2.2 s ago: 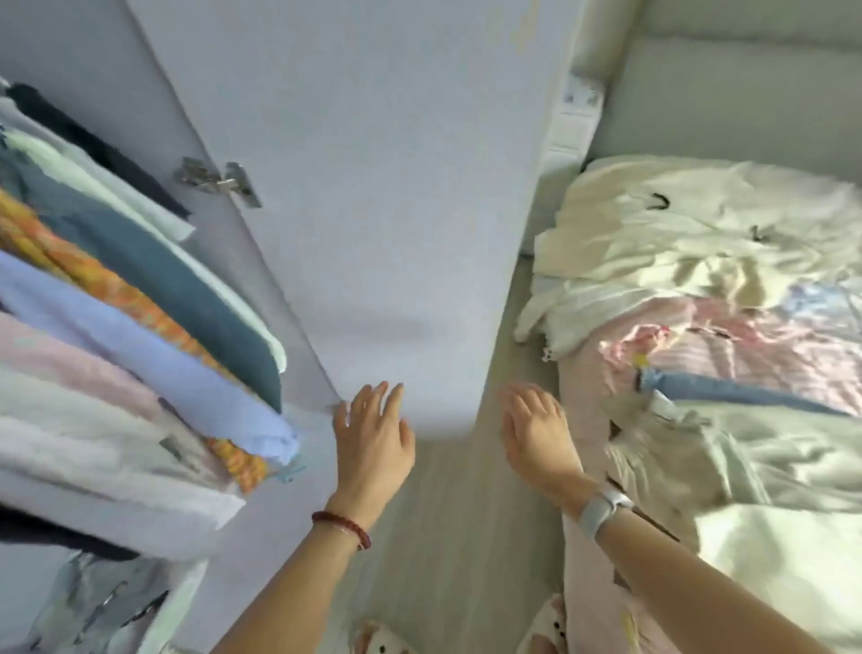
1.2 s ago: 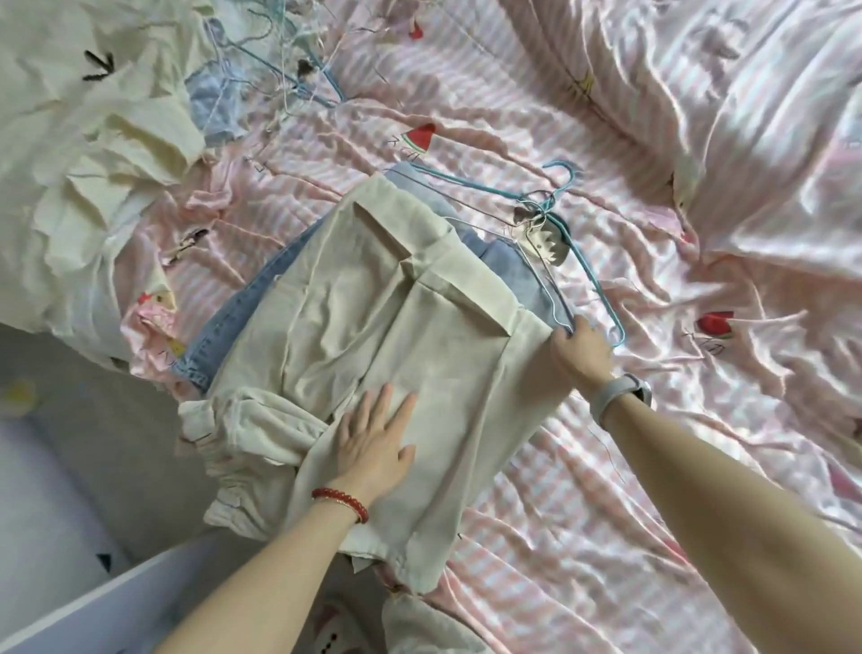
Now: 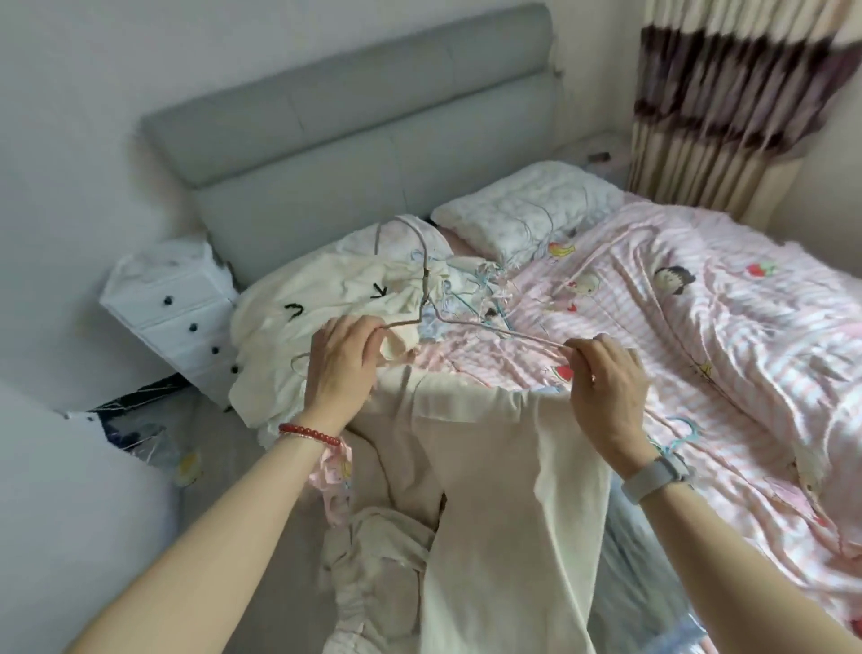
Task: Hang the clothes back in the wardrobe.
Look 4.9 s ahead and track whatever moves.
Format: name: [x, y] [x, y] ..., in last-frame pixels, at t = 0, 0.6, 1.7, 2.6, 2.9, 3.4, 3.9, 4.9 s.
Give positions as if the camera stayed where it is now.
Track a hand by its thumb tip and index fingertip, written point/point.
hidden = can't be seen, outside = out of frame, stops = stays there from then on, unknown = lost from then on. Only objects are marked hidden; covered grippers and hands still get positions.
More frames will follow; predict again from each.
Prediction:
beige trousers on a hanger: [478, 485] outside hidden hidden hidden hidden hidden hidden
left hand: [375, 328]/[379, 326] outside unknown
right hand: [570, 341]/[567, 347] outside unknown

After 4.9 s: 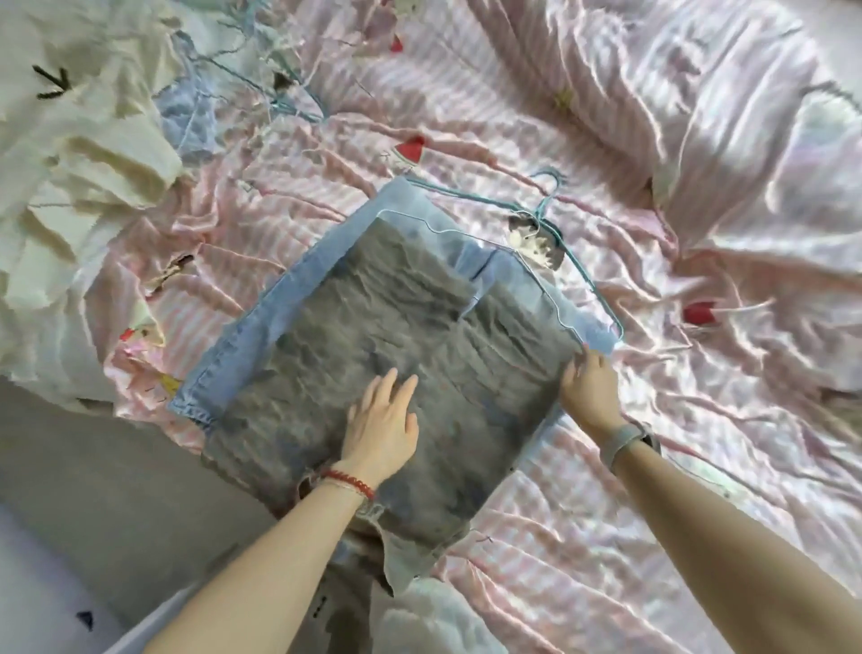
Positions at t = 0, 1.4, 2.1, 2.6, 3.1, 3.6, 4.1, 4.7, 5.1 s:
camouflage trousers on a white hanger: [397, 378] [395, 427] outside outside outside outside hidden hidden outside
left hand: [412, 406]/[411, 366] [300, 309]/[285, 324] outside unknown
right hand: [575, 369]/[582, 355] [518, 323]/[533, 339] outside unknown

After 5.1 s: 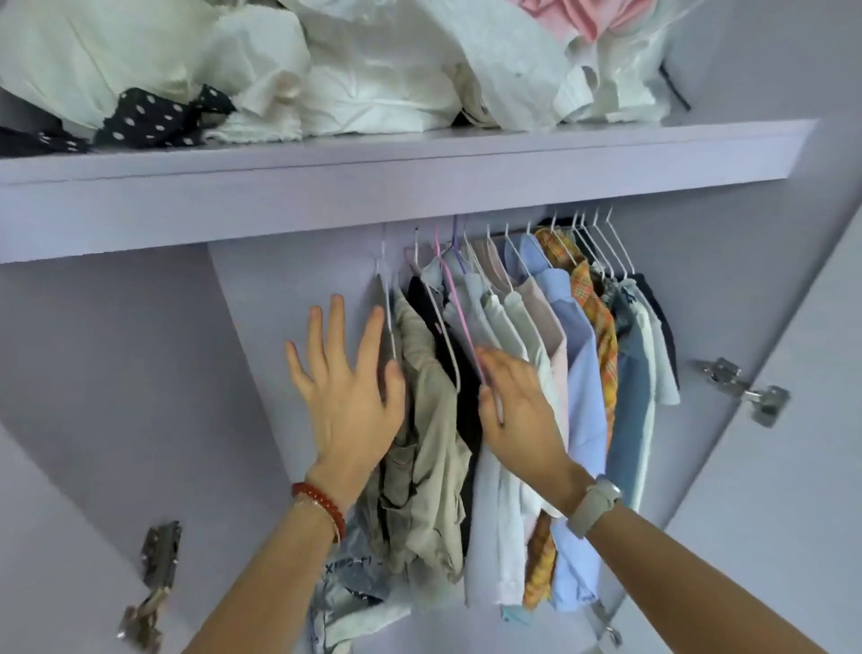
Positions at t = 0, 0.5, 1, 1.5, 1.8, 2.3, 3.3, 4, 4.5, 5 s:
blue jeans on a teal hanger: hidden hidden hidden hidden outside hidden outside outside [458, 640] [329, 509]
left hand: [390, 358]/[377, 306] outside unknown
right hand: [486, 386]/[479, 352] outside unknown

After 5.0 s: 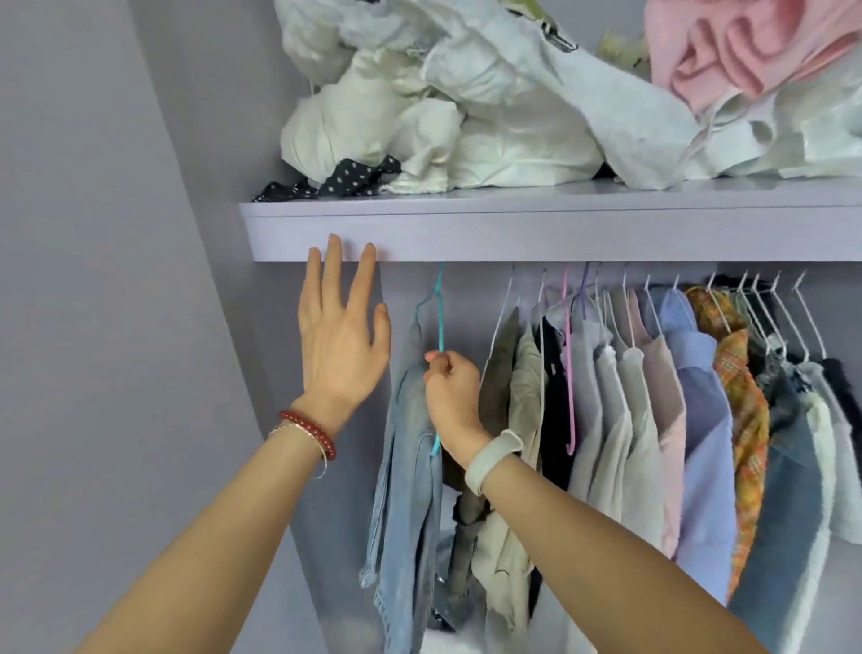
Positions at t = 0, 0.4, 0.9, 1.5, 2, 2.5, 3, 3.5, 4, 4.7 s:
blue jeans on a teal hanger: [407, 492] [417, 480] [482, 492] [514, 602] stops
left hand: [374, 305]/[365, 246] [385, 296]/[374, 233] [412, 339]/[399, 279] outside unknown
right hand: [440, 360]/[422, 357] [462, 345]/[456, 347] [495, 380]/[501, 358] outside unknown

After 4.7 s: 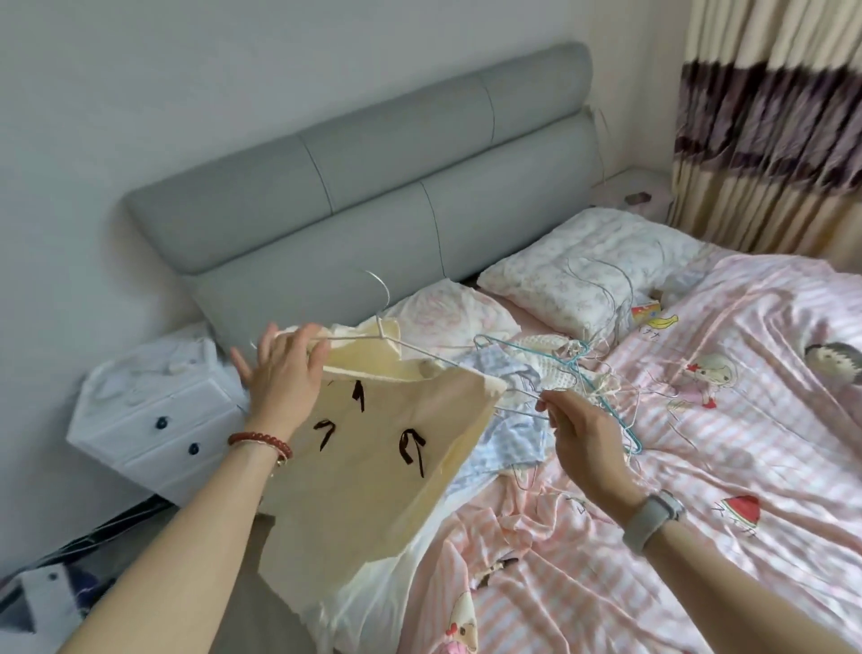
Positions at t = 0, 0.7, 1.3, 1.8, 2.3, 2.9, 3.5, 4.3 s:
cream dress with black bows on a hanger: [370, 452] outside hidden hidden hidden hidden hidden hidden
left hand: [320, 341]/[316, 330] outside unknown
right hand: [558, 409]/[538, 406] [479, 550]/[466, 508] outside unknown

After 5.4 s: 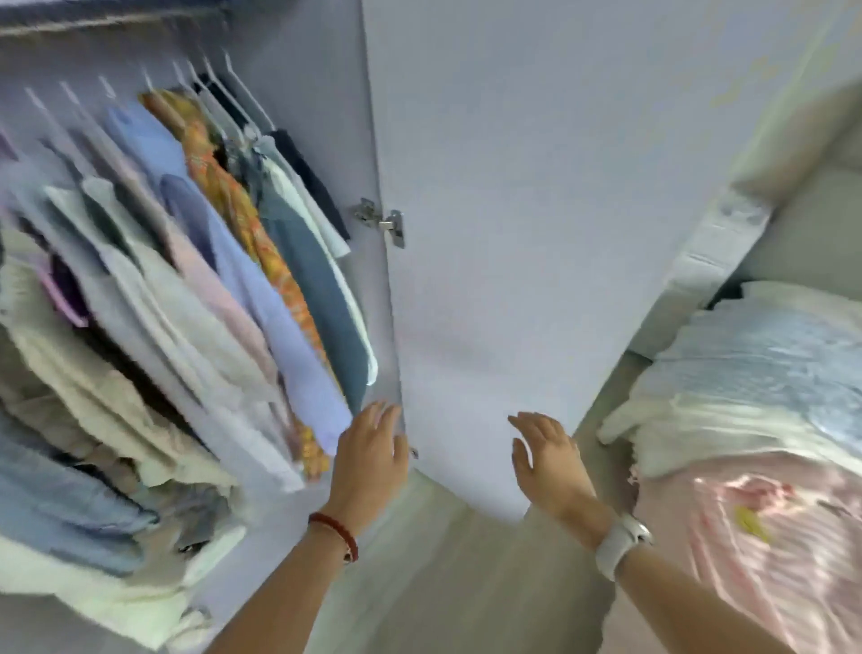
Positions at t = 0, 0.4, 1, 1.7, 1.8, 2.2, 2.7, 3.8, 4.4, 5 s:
blue gingham dress on a hanger: [761, 357] [761, 357] [761, 357] [761, 357] outside outside outside [612, 568] outside outside
left hand: [396, 440]/[397, 413] [747, 477]/[755, 457] outside [832, 444]/[843, 438] [840, 439]/[843, 435] [859, 405]/[848, 408] [838, 379]/[835, 378] [577, 561]/[580, 572] outside outside
right hand: [516, 436]/[509, 406] outside outside outside outside outside outside [662, 529]/[673, 544] [315, 556]/[351, 560] outside

